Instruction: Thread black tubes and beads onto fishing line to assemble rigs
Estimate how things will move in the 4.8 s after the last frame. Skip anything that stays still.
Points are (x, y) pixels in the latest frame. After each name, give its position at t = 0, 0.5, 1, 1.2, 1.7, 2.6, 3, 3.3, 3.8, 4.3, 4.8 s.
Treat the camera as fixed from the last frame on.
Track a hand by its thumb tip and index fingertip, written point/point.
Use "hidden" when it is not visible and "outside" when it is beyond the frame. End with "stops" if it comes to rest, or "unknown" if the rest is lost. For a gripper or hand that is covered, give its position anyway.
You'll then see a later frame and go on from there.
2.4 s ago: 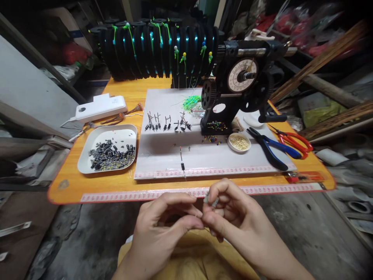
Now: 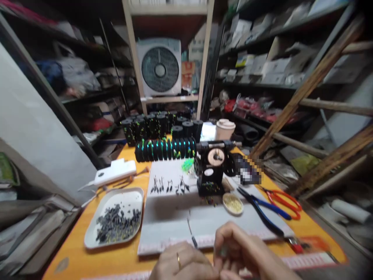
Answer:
fishing line rig with black tube: (194, 241) (189, 238) (185, 234) (189, 243) (188, 243) (179, 242) (178, 236) (184, 240) (184, 244) (180, 245) (183, 241)

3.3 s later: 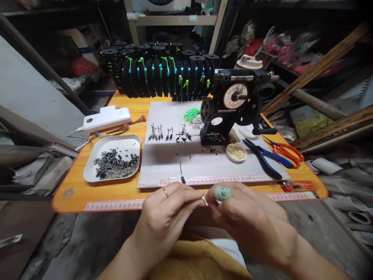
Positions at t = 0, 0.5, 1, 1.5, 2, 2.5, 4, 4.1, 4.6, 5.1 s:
left hand: (197, 202)/(206, 200) (192, 200)/(197, 207) (193, 205)/(206, 204) (195, 197)/(194, 205) (190, 194)/(189, 203) (190, 200)/(196, 203) (188, 203)/(188, 206) (187, 201)/(187, 206) (191, 200)/(193, 201) (192, 200)/(194, 205)
right hand: (218, 206)/(210, 214) (208, 197)/(202, 202) (210, 201)/(208, 211) (203, 199)/(197, 200) (209, 204)/(199, 201) (205, 198)/(198, 197) (197, 203)/(196, 211) (199, 202)/(195, 211) (201, 200)/(193, 203) (199, 204)/(194, 210)

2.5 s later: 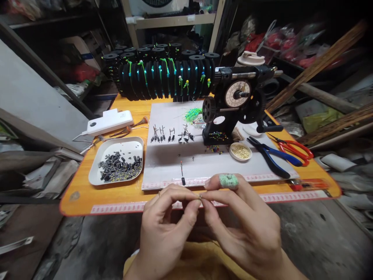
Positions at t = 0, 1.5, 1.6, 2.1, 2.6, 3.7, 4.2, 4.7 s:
fishing line rig with black tube: (183, 181) (183, 180) (183, 180) (180, 179) (181, 179) (185, 169) (188, 155) (187, 158)
left hand: (195, 202)/(201, 205) (192, 205)/(193, 208) (191, 203)/(192, 208) (195, 202)/(198, 203) (196, 202)/(198, 207) (194, 190)/(198, 192) (188, 180)/(192, 180) (187, 180)/(189, 182)
right hand: (210, 200)/(203, 199) (201, 205)/(201, 214) (204, 204)/(200, 213) (206, 202)/(197, 205) (204, 205)/(199, 212) (206, 192)/(200, 192) (205, 178)/(203, 183) (207, 180)/(205, 184)

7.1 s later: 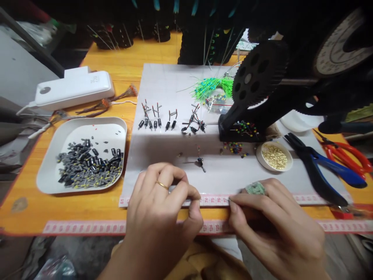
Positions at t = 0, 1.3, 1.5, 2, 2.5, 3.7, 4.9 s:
red-handled scissors: (345, 157) (345, 157) (345, 157) (345, 157) (345, 157) (356, 156) outside
fishing line rig with black tube: (199, 163) (238, 253) hidden hidden hidden hidden hidden
left hand: (185, 196)/(190, 201) outside outside/(257, 279) outside outside (251, 275)/(253, 271) unknown
right hand: (236, 199)/(234, 205) outside unknown

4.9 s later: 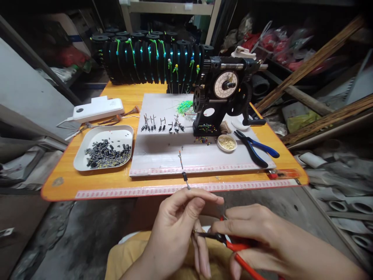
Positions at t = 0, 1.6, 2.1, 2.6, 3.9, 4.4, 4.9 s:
red-handled scissors: (234, 247) (275, 145) stops
fishing line rig with black tube: (185, 177) (180, 158) (183, 153) (177, 156) (158, 140) stops
fishing line rig with black tube: hidden hidden hidden hidden (166, 169) (156, 168) (159, 161)
left hand: (200, 196)/(217, 203) (178, 206)/(185, 208) (189, 191)/(195, 203) (179, 232)/(185, 207) (133, 150)/(150, 139) unknown
right hand: (224, 262)/(208, 246) (174, 155)/(172, 171) (181, 146)/(177, 163) (171, 155)/(171, 170) (194, 160)/(186, 153) (135, 221)/(139, 228) unknown

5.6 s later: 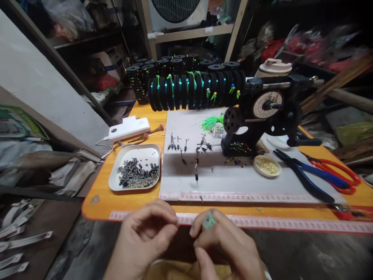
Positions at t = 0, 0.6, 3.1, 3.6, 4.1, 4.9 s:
fishing line rig with black tube: (196, 177) (197, 186) hidden (215, 176) (212, 179) (206, 180)
small black tube: (177, 226) (190, 251) hidden hidden hidden hidden
small gold bead: hidden hidden hidden (253, 251) (244, 257) (248, 272)
left hand: (176, 222)/(172, 225) (192, 244)/(179, 236) unknown
right hand: (199, 243)/(198, 258) (205, 260)/outside (280, 160)/(271, 163) (254, 255)/(264, 248) (251, 254)/(247, 259) (244, 279)/(252, 279)

